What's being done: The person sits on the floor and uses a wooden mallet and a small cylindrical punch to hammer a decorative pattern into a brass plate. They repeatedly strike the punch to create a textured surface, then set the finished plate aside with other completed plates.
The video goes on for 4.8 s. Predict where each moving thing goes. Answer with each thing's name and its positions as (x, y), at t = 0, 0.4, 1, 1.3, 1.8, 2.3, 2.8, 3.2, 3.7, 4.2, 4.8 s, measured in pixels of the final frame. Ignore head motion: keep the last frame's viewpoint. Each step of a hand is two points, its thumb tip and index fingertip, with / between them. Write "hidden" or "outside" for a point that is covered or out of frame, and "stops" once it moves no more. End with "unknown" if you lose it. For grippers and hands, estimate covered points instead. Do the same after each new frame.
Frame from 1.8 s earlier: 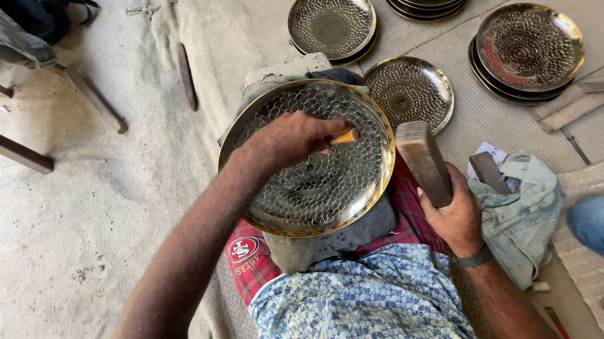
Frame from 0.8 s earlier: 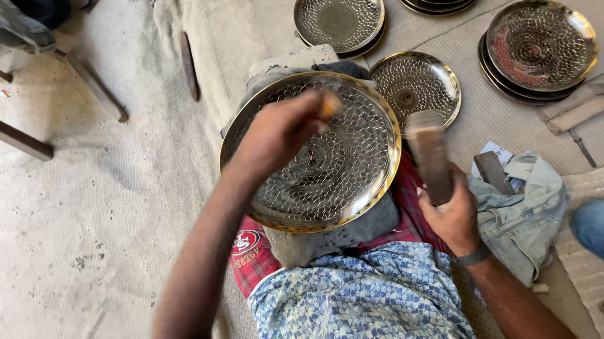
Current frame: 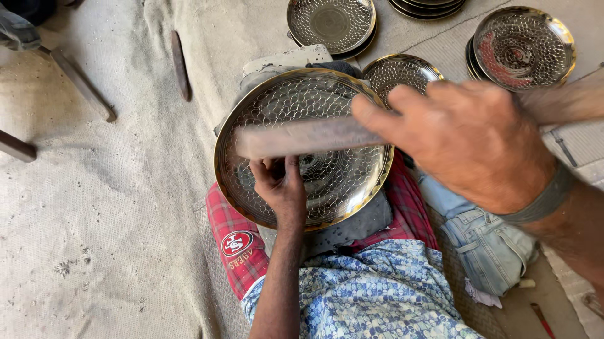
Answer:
wooden mallet bar: (425, 122) (430, 128) (438, 137) (437, 143) (404, 121) (396, 159) (431, 156) (407, 171) (428, 168) (423, 163) (438, 126)
small orange-handled punch: hidden hidden hidden (304, 143) (309, 134) (334, 142) (343, 150) (343, 146) (342, 146) (341, 149) (327, 138)
left hand: (291, 156)/(270, 149) (295, 155)/(288, 152) (304, 149)/(295, 141) (310, 148)/(303, 131) (318, 149)/(310, 127) (333, 154)/(340, 132) (333, 159)/(350, 144) (336, 150)/(356, 140) (332, 147)/(357, 137) (327, 152)/(353, 140) (323, 150)/(330, 135)
right hand: (391, 133)/(358, 99) (386, 137)/(354, 101) (424, 143)/(397, 99) (429, 151)/(409, 109) (420, 161)/(416, 111) (411, 190)/(426, 153) (409, 191)/(427, 161) (410, 198)/(427, 167) (414, 187)/(436, 162) (407, 185)/(426, 157) (415, 168)/(430, 136)

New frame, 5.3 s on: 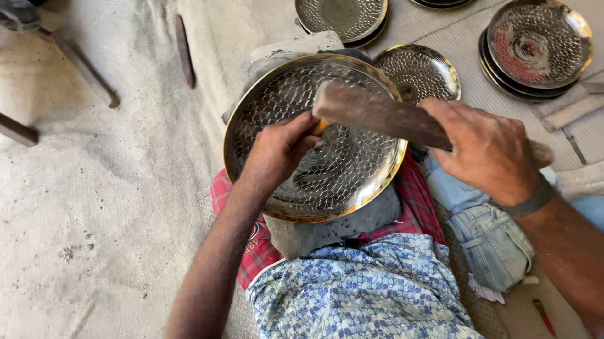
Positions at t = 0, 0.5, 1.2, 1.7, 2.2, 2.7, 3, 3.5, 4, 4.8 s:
large patterned brass plate: (315, 138) (315, 138) (315, 138) (315, 138) (315, 138) (315, 138) (315, 138) (313, 146) (402, 112) (562, 35)
wooden mallet bar: (425, 125) (388, 97) (428, 121) (375, 136) (376, 150) (425, 156) (464, 105) hidden hidden hidden
small orange-handled punch: (318, 128) (300, 131) hidden hidden hidden (309, 158) (184, 208) (212, 203) (233, 199) (235, 194)
left hand: (323, 141)/(319, 119) (310, 144)/(300, 131) (302, 153)/(293, 144) (303, 158)/(298, 153) (312, 168)/(301, 160) (303, 168)/(295, 159) (201, 194)/(183, 198) (241, 197)/(232, 191) (241, 196)/(231, 193) (243, 192)/(234, 184)
right hand: (428, 142)/(431, 99) (416, 129)/(396, 83) (394, 131)/(362, 92) (382, 133)/(331, 103) (372, 145)/(330, 132) (354, 156)/(317, 138) (434, 143)/(467, 99) (428, 188)/(433, 166) (448, 167)/(443, 152) (541, 61)/(540, 56)

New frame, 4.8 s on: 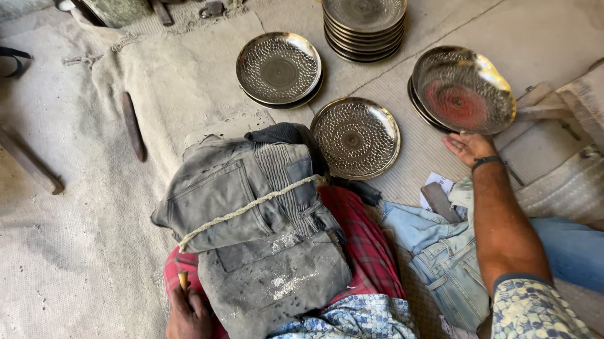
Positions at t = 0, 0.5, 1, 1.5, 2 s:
large patterned brass plate: (463, 90) (455, 80) (454, 80) (451, 76) (436, 91)
short stack of brass plates: (448, 100) (448, 100) (445, 89) (443, 86) (432, 100)
left hand: (192, 277)/(182, 269) (190, 265)/(180, 256) (185, 263)/(176, 257) (182, 258)/(174, 253) (185, 264)/(179, 260)
right hand: (449, 116)/(450, 110) (426, 117)/(430, 102) (423, 112)/(425, 112) (415, 113)/(416, 114) (387, 130)/(395, 124)

